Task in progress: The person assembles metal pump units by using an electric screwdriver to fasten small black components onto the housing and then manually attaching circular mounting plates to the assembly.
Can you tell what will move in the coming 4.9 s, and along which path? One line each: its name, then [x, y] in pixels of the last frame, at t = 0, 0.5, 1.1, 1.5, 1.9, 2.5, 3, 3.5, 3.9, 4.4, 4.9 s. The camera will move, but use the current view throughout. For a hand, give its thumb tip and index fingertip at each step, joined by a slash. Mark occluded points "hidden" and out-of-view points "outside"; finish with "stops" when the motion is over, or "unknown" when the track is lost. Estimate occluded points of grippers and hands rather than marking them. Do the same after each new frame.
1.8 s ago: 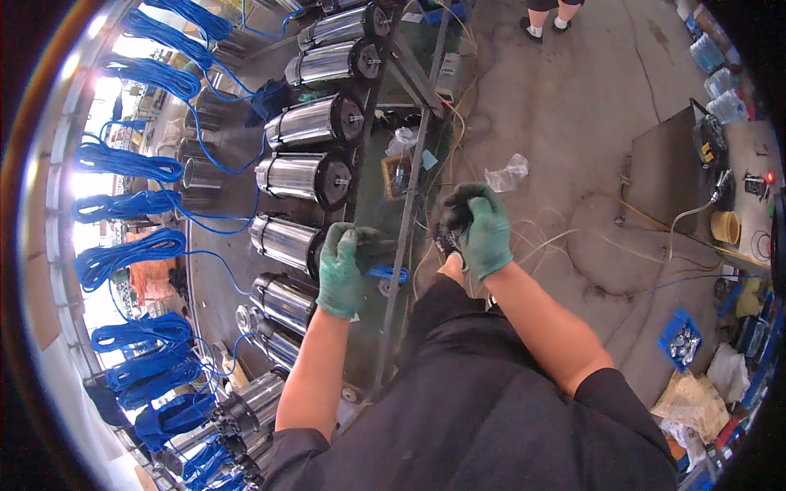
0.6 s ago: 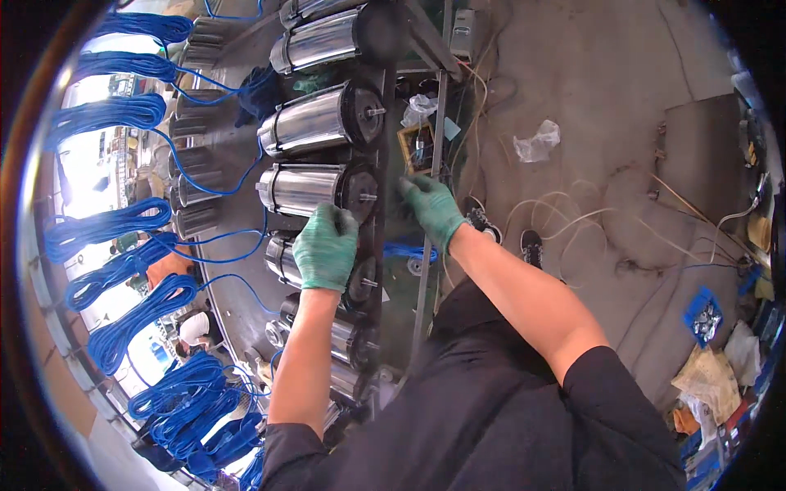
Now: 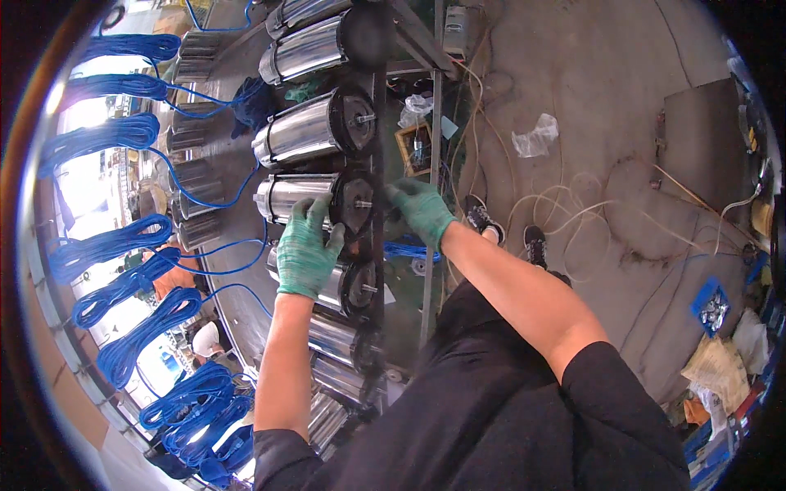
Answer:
stack of black gaskets: [394, 206] [393, 202] [388, 210] [387, 198] [382, 232] [421, 207] [401, 200] [460, 97] [404, 158] [405, 126] [404, 125]
thin black ring gasket: hidden hidden hidden hidden hidden hidden hidden [371, 173] [364, 170] [362, 134] [362, 136]
left hand: [338, 228]/[327, 196] [343, 237]/[347, 170] [356, 238]/[359, 169] [352, 233]/[361, 166] [358, 234]/[363, 164] [356, 217]/[352, 182] [394, 174]/[420, 178] [339, 152]/[352, 153] [335, 140]/[346, 145] [344, 145]/[343, 160] [344, 151]/[333, 154]
right hand: [386, 188]/[386, 191] [384, 186]/[385, 186] [382, 205]/[380, 194] [381, 187]/[383, 181] [370, 225]/[375, 216] [412, 207]/[407, 206] [410, 224]/[395, 212] [460, 92]/[442, 88] [402, 132]/[389, 142] [397, 104]/[394, 116] [393, 110]/[392, 121]

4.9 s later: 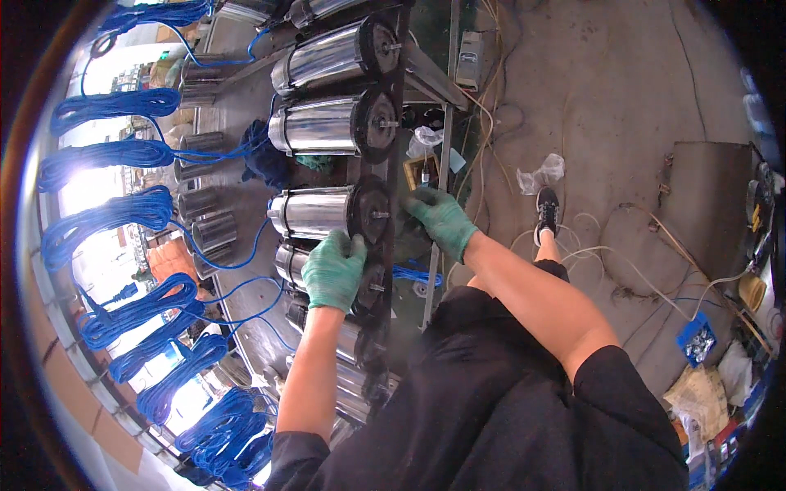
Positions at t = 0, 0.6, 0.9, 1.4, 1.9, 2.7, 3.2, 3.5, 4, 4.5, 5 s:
stack of black gaskets: [414, 212] [404, 208] [399, 206] [397, 204] [397, 224] [457, 238] [463, 193] [530, 105] [444, 152] [420, 139] [414, 144]
thin black ring gasket: hidden hidden hidden hidden hidden hidden hidden [397, 173] [385, 167] [380, 136] [384, 135]
left hand: [359, 240]/[348, 239] [358, 250]/[358, 186] [371, 249]/[371, 177] [370, 245]/[376, 182] [369, 245]/[376, 179] [451, 215]/[462, 214] [445, 172]/[452, 171] [375, 148]/[380, 146] [363, 144]/[368, 144] [366, 152]/[353, 158] [358, 157]/[368, 98]
right hand: [404, 199]/[403, 205] [395, 202]/[396, 199] [389, 209]/[389, 196] [395, 205]/[392, 191] [388, 218]/[391, 209] [463, 260]/[454, 249] [497, 179]/[479, 172] [533, 85]/[517, 77] [436, 119]/[427, 127] [417, 117]/[413, 127] [409, 124]/[407, 133]

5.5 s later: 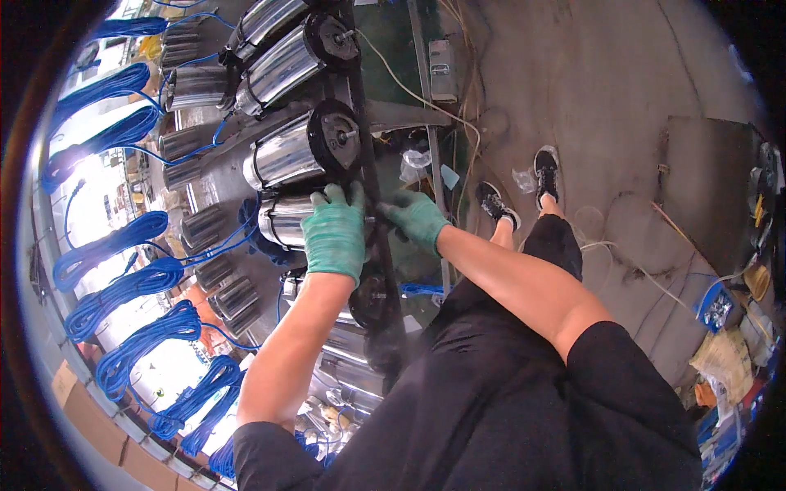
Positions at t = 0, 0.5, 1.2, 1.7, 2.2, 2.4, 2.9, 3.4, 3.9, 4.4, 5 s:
stack of black gaskets: [389, 215] [393, 202] [390, 233] [396, 227] [457, 175] [442, 140] [420, 144] [403, 129] [381, 115] [374, 117] [372, 134]
thin black ring gasket: hidden hidden hidden hidden [399, 193] [393, 193] [339, 135] [335, 135] [342, 135] [342, 134] [348, 136]
left hand: [359, 246]/[355, 183] [359, 248]/[358, 180] [360, 252]/[354, 181] [385, 201]/[396, 202] [366, 170]/[372, 172] [362, 170]/[370, 171] [329, 164]/[335, 169] [326, 159]/[317, 167] [330, 156]/[312, 168] [331, 168]/[314, 127] [339, 180]/[328, 111]
right hand: [380, 207]/[383, 207] [384, 202]/[384, 195] [379, 227]/[378, 230] [406, 243]/[396, 235] [444, 180]/[430, 156] [429, 139]/[430, 117] [410, 132]/[402, 133] [395, 122]/[395, 125] [367, 104]/[369, 105] [360, 113]/[366, 110] [362, 131]/[365, 126]

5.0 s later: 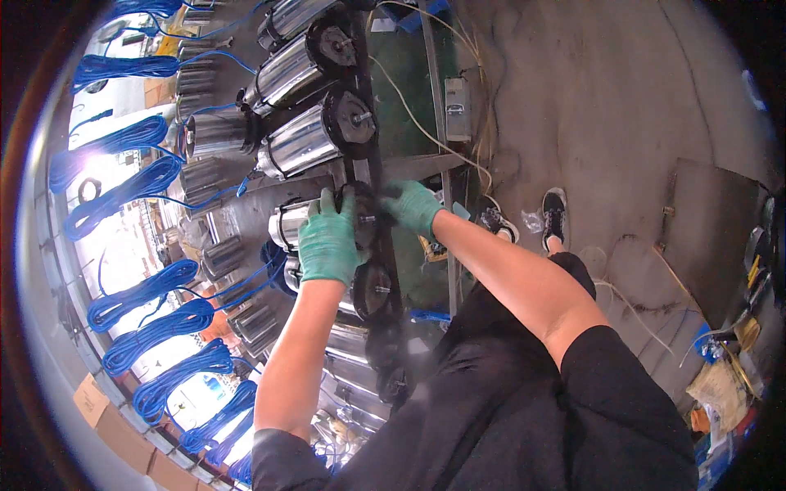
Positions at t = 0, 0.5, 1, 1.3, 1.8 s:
stack of black gaskets: [388, 203] [393, 224] [394, 204] [392, 231] [539, 195]
right hand: [379, 201]/[382, 193] [388, 220]/[387, 209] [385, 199]/[389, 184] [381, 228]/[384, 220] [528, 197]/[527, 189]

